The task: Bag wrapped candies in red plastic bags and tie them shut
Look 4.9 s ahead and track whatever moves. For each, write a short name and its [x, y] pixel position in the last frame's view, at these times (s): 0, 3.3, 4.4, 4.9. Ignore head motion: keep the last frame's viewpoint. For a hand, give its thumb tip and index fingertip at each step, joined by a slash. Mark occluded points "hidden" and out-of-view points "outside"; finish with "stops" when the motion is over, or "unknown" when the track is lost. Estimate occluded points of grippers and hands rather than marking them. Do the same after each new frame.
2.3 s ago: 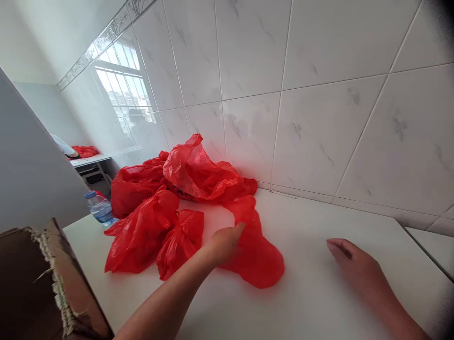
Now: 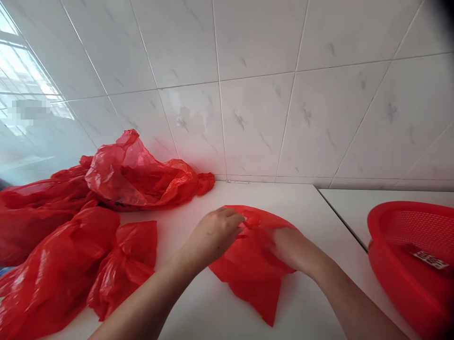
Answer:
small red plastic bag: [252, 257] [259, 241] stops
handful of brown and orange wrapped candies: hidden [331, 217] [263, 239] [263, 239]
left hand: [239, 234]/[244, 229] [231, 258]/[237, 267] stops
right hand: [268, 245]/[277, 252] [325, 223]/[326, 227] unknown

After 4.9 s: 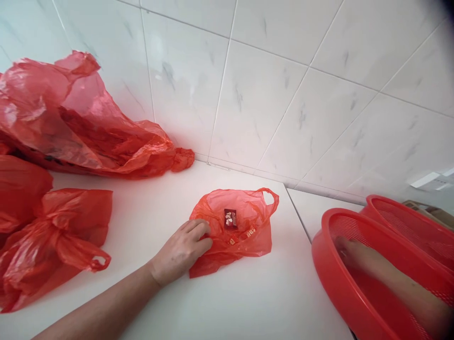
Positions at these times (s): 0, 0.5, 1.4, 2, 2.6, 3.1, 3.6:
small red plastic bag: [233, 228] [235, 227] [226, 234] [230, 222] [241, 194] [247, 205] [242, 206]
left hand: [202, 239]/[205, 251] [210, 254]/[218, 232] [209, 245]/[214, 230] [194, 188]/[198, 191] [225, 128]/[219, 134] [245, 185]/[247, 172] [230, 182]/[233, 184]

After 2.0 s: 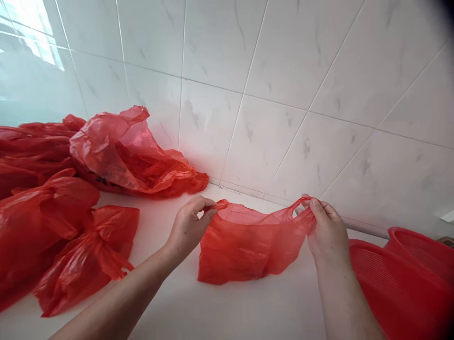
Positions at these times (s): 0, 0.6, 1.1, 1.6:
small red plastic bag: [245, 244] [255, 217] [261, 227] [256, 228]
left hand: [214, 209]/[217, 212] [243, 163]/[238, 167] [258, 209]/[260, 197] [245, 205]/[248, 208]
right hand: [314, 199]/[309, 204] [324, 180]/[299, 182] [262, 189]/[256, 204] unknown

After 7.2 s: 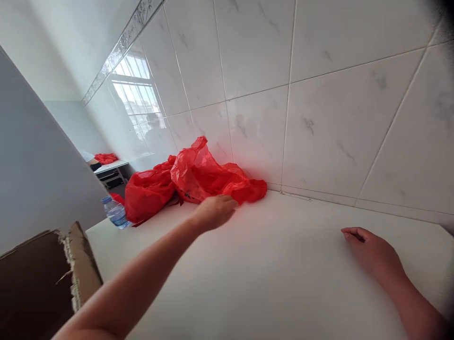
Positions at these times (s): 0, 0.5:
small red plastic bag: [256, 190] [272, 195]
left hand: [234, 209]/[236, 207] [273, 208]/[274, 198]
right hand: [349, 235]/[346, 234] [343, 227]/[339, 229]

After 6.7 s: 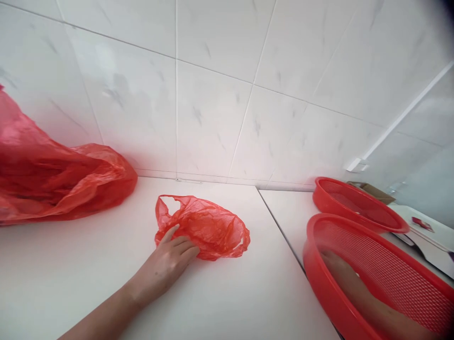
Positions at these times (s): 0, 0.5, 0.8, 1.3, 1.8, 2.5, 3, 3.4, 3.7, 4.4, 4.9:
small red plastic bag: [205, 227] [208, 229] [209, 230] [200, 236] [204, 236] [204, 221] [205, 241] [210, 244] stops
handful of red and gold wrapped candies: hidden hidden [274, 211] [203, 236] [204, 237] hidden hidden hidden hidden hidden hidden

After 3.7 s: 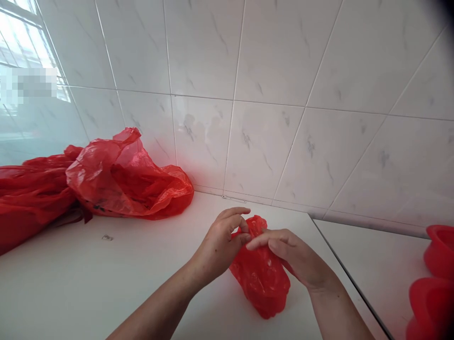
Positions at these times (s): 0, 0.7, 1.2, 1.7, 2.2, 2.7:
left hand: [245, 236]/[246, 241] [247, 239]/[243, 244] [236, 252]/[237, 261] [241, 249]/[243, 257] [229, 269]/[228, 279] [244, 295]/[247, 274]
right hand: [265, 237]/[250, 249] [262, 228]/[257, 232] [264, 236]/[258, 238] [263, 246]/[256, 247] [274, 227]/[267, 229] [286, 229]/[281, 228]

